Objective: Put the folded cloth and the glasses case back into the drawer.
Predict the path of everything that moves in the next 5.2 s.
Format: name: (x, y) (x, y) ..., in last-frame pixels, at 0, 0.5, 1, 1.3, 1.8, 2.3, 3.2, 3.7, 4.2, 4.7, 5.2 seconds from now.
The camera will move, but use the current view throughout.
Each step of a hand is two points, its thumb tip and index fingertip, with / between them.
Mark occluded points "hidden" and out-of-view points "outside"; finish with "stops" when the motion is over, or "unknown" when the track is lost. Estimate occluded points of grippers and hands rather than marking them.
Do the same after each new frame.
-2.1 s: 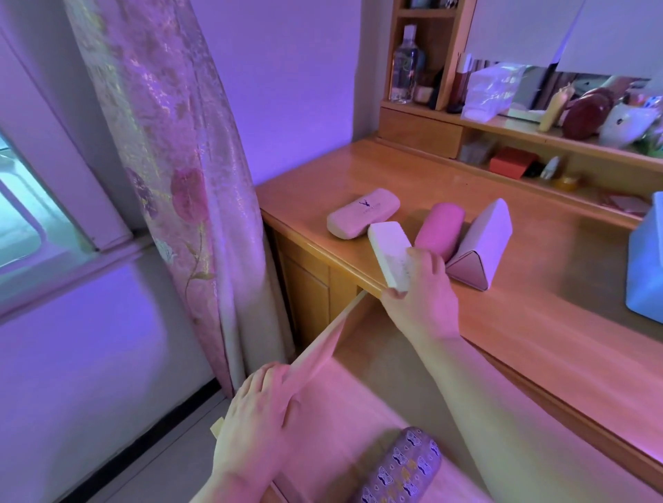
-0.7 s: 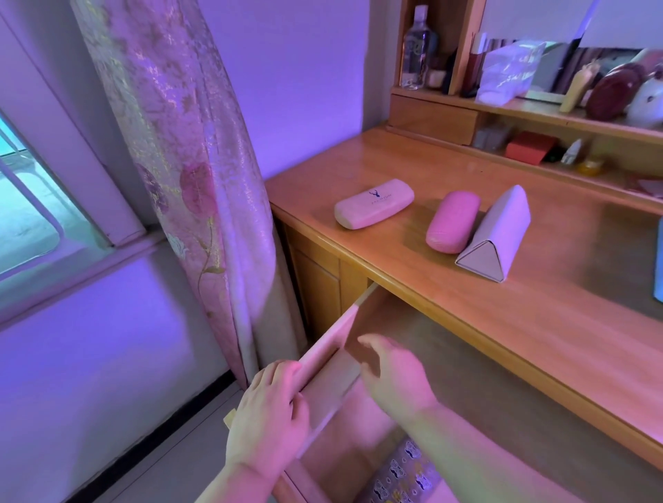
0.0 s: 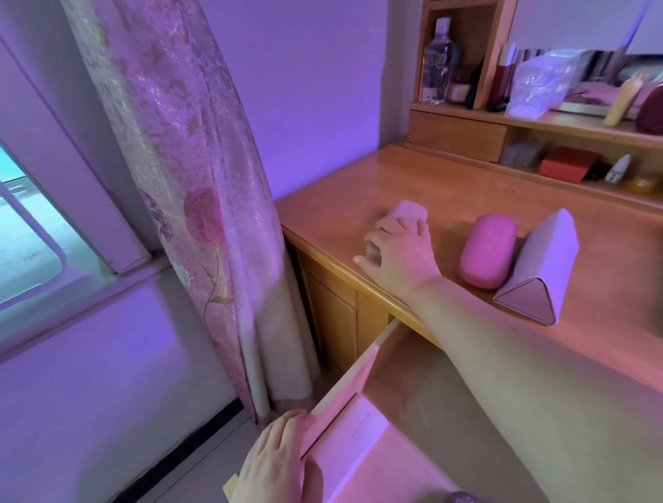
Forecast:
pale pink glasses case with blue logo: (399, 226) (381, 246) outside outside outside outside outside outside outside hidden hidden
purple patterned glasses case: (460, 498) (460, 498) (460, 498) (460, 498) outside (397, 486) (350, 455) (348, 448) (344, 451) (343, 439) (348, 444)
bright pink glasses case: (488, 250) (488, 250) (488, 250) (488, 250) (488, 250) (488, 250) (497, 239) (474, 246) outside (362, 493) (373, 496)
left hand: (315, 481)/(326, 443) (308, 466)/(319, 425) (302, 455)/(310, 424) (304, 452)/(310, 417) (301, 453)/(310, 420) (303, 447)/(311, 424) (348, 490)/(329, 407) (346, 489)/(329, 408) (307, 434)/(315, 414) (350, 464)/(323, 415) outside/(331, 408)
right hand: (356, 256)/(366, 236) (399, 284)/(408, 227) (421, 480)/(378, 432) outside/(389, 411) outside/(457, 493) (412, 429)/(428, 408) (444, 278)/(463, 238) (472, 267)/(506, 242) outside/(435, 496) (367, 493)/(395, 399) (460, 392)/(462, 362)

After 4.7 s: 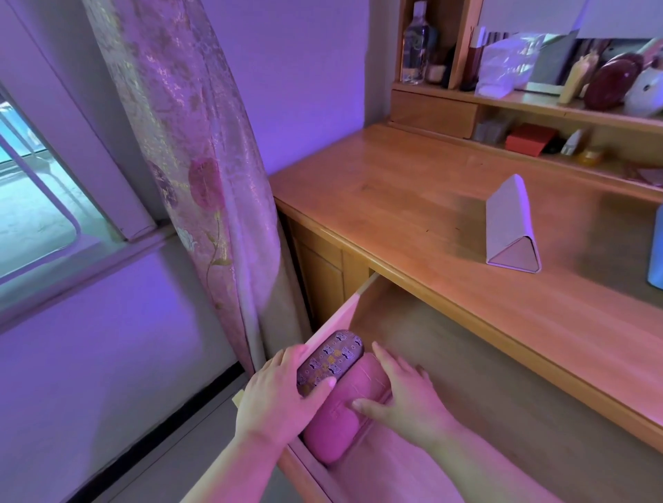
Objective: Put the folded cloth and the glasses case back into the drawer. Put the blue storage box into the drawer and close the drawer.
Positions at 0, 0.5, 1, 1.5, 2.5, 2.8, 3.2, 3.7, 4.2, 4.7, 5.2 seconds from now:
purple patterned glasses case: (328, 363) (332, 366) (330, 367) (330, 364) (326, 363) (326, 355) (309, 345) stops
bright pink glasses case: (345, 409) (353, 406) (351, 406) (350, 406) (352, 405) (356, 385) stops
triangular glasses case: (512, 225) (512, 225) (516, 219) (412, 352) (395, 351) (403, 356) stops
blue storage box with compartments: (657, 249) (657, 249) (657, 249) (657, 249) (657, 249) (657, 249) (657, 249) outside outside outside outside
left hand: (333, 378)/(312, 347) (354, 413)/(319, 341) (354, 414)/(323, 337) (351, 408)/(316, 339) (351, 410)/(321, 339) (354, 387)/(336, 344) outside outside outside outside outside
right hand: (347, 401)/(372, 335) (416, 312)/(419, 291) (492, 250)/(533, 237) (447, 406)/(434, 349) (419, 391)/(424, 338) (501, 434)/(481, 404) outside outside outside outside unknown

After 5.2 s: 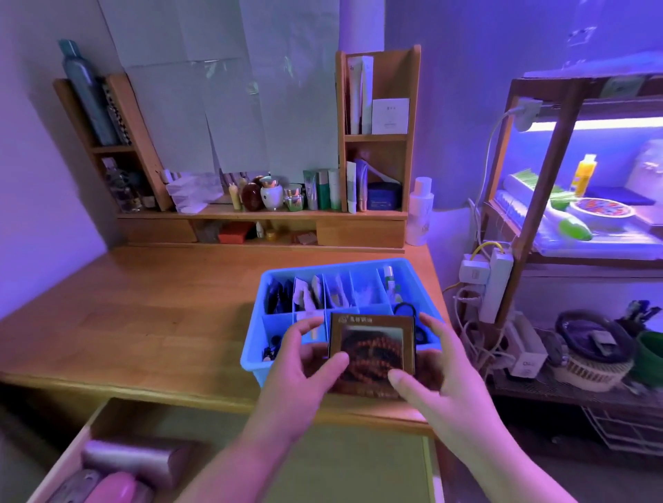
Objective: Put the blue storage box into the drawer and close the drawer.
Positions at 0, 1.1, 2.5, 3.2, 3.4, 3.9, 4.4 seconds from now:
brown box with clear lid: (372, 355) outside stops
blue storage box with compartments: (342, 316) (342, 316) outside outside (317, 502) (326, 486) outside
wide wooden drawer: (295, 462) (295, 462) (295, 462) (295, 462) (295, 462) (295, 462) outside
left hand: (348, 356)/(330, 323) outside outside outside/(206, 486) (217, 471)/(224, 449) (234, 472)/(237, 450) outside
right hand: (389, 380)/(411, 315) outside outside outside (428, 494)/(427, 488) (427, 485)/(434, 457) outside

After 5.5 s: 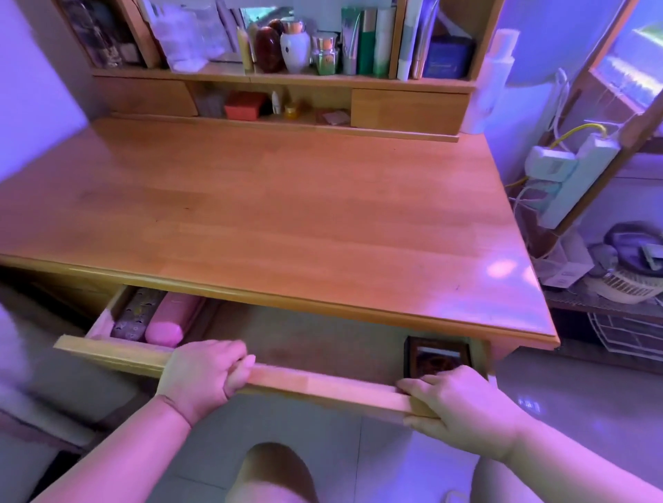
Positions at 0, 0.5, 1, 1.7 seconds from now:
wide wooden drawer: (300, 347) (295, 363) (284, 360) (285, 342)
left hand: (252, 349)/(233, 370) (255, 341)/(258, 350) (95, 349)/(113, 357) (114, 273)/(130, 328)
right hand: (399, 417)/(389, 382) (392, 385)/(392, 391) (419, 401)/(421, 431) (454, 307)/(434, 327)

